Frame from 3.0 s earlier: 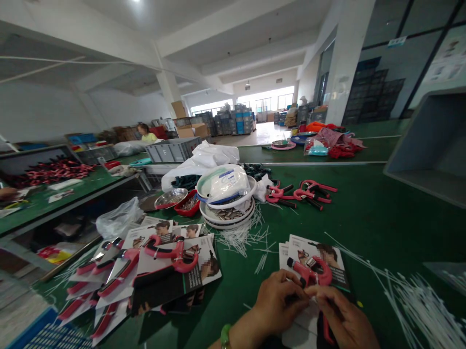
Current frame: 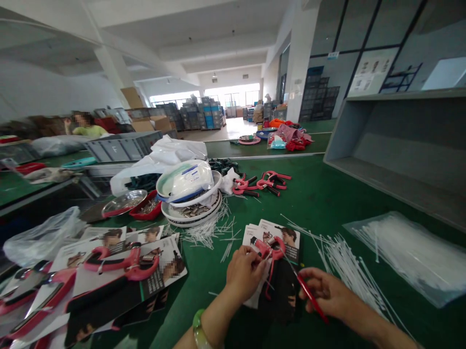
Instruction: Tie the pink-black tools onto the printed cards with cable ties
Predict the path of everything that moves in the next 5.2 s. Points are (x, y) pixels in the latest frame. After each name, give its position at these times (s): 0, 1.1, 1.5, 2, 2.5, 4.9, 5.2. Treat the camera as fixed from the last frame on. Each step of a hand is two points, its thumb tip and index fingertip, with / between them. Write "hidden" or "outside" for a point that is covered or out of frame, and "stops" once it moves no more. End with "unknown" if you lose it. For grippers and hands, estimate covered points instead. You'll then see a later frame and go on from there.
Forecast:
pink-black hand gripper: (271, 255) (270, 256) (266, 259) (267, 257) (263, 257) (91, 248) (91, 248)
printed backing card: (272, 269) (273, 268) (270, 270) (272, 270) (270, 269) (92, 261) (92, 261)
red scissors: (304, 286) (297, 277) (301, 282) (281, 268) (272, 260) (368, 232) (368, 232)
white cable tie: (263, 260) (265, 262) (255, 269) hidden hidden hidden hidden
left hand: (266, 261)/(264, 267) (265, 266)/(265, 270) (238, 248)/(238, 243) (257, 268)/(252, 266) (256, 267)/(252, 266) (195, 250)/(189, 237) (259, 269)/(247, 251)
right hand: (306, 306)/(295, 281) (282, 278)/(292, 279) (291, 294)/(297, 288) (285, 291)/(283, 271) (282, 283)/(278, 264) (314, 224)/(316, 226) (298, 226)/(297, 227)

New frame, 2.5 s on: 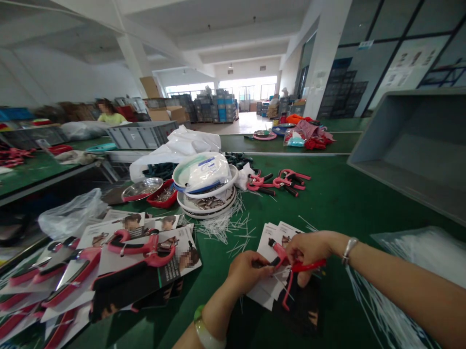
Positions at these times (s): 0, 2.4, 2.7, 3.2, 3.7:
pink-black hand gripper: (282, 260) (114, 230) stops
printed backing card: (290, 273) (114, 243) stops
red scissors: (301, 268) (409, 247) stops
printed backing card: hidden (282, 268) (284, 270) (281, 272) (291, 265)
white cable tie: hidden (310, 225) (308, 224) (325, 222) (343, 245)
left hand: (274, 269)/(268, 267) (212, 244)/(206, 230) (276, 271)/(262, 251) (267, 255)/(258, 256) (279, 263)/(273, 249)
right hand: (308, 293)/(300, 270) (338, 230)/(338, 232) (318, 231)/(316, 232) (329, 228)/(331, 234) (328, 249)/(324, 249)

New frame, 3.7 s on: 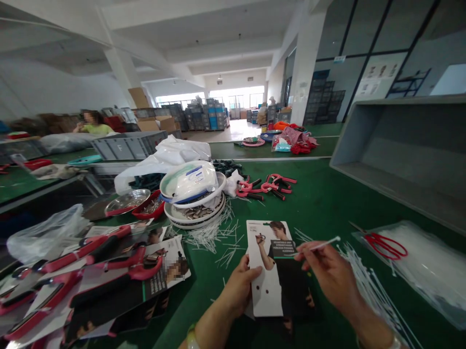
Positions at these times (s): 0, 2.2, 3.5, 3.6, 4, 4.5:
printed backing card: (275, 269) hidden (264, 260) (266, 263) (263, 261) (264, 258)
white cable tie: (320, 245) hidden (265, 259) (268, 262) (263, 260) (263, 257)
right hand: (307, 250)/(304, 251) (259, 250)/(253, 256) (287, 252)/(281, 237) (275, 268)/(268, 255) (269, 260)/(264, 258) (273, 277)/(268, 267)

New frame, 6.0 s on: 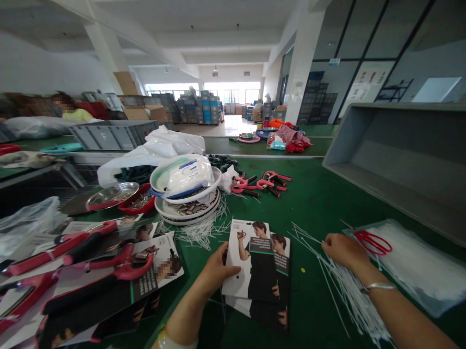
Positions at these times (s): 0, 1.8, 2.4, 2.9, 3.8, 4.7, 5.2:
printed backing card: (250, 260) (260, 258) (255, 244) (257, 245) (258, 248) (256, 236) (256, 238)
white cable tie: hidden hidden (260, 240) (258, 226) (256, 224) (263, 218) (262, 219)
white cable tie: hidden (364, 234) (289, 255) (278, 258) hidden (260, 254) (261, 256)
left hand: (241, 270)/(239, 243) (252, 276)/(246, 249) (256, 278)/(247, 245) (257, 267)/(249, 247) (253, 264)/(255, 255) (252, 238)/(252, 245) (261, 253)/(260, 259)
right hand: (323, 244)/(325, 250) (360, 232)/(356, 233) (289, 253)/(292, 255) (269, 255)/(274, 262) (271, 269)/(261, 259) (275, 259)/(272, 247) (275, 265)/(269, 253)

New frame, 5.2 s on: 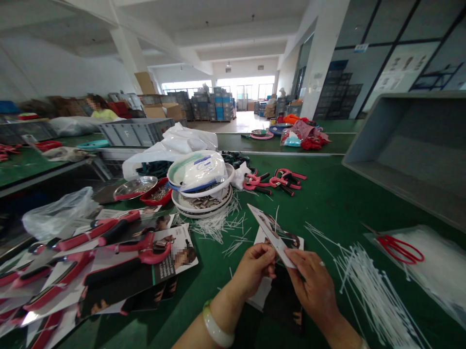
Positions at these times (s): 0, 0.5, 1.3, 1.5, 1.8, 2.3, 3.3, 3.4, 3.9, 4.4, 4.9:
printed backing card: (272, 236) (270, 246) (269, 248) (277, 250) (275, 241) (275, 241) (272, 264) (274, 264) stops
pink-black hand gripper: (256, 180) (256, 180) (256, 180) (256, 180) (253, 181) (266, 176) (280, 253) (283, 252) (286, 257) stops
white cable tie: (277, 217) (266, 221) hidden hidden hidden hidden hidden hidden hidden hidden hidden
white cable tie: (275, 254) (264, 259) hidden hidden hidden hidden hidden hidden hidden hidden hidden
left hand: (275, 251)/(273, 257) (271, 258)/(267, 255) (259, 258)/(244, 230) (260, 263)/(258, 238) (265, 263)/(268, 249) (268, 278)/(266, 250) (266, 239)/(265, 231) (276, 234)/(273, 226) (282, 244)/(286, 245) stops
right hand: (290, 264)/(284, 251) (280, 269)/(267, 257) (275, 281)/(269, 272) (275, 194)/(275, 198) (254, 174)/(254, 172) (270, 176)/(267, 171) (293, 262)/(289, 261) (291, 257)/(288, 259) (285, 246)/(284, 250) (284, 249)/(284, 254) (283, 247)/(284, 254)

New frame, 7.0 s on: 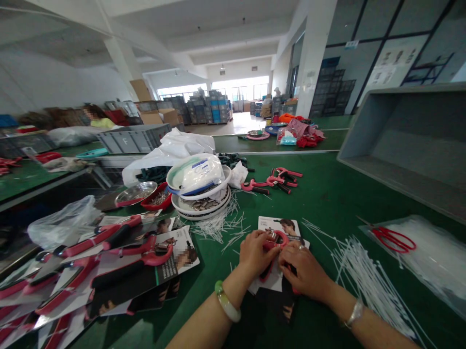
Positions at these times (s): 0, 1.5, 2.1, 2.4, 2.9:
left hand: (276, 246)/(274, 238) (259, 258)/(264, 260) (267, 262)/(269, 262) (271, 267)/(274, 266) (260, 258)/(265, 254)
right hand: (284, 263)/(281, 266) (268, 260)/(269, 267) (270, 264)/(270, 266) (278, 265)/(271, 266) (279, 259)/(280, 267)

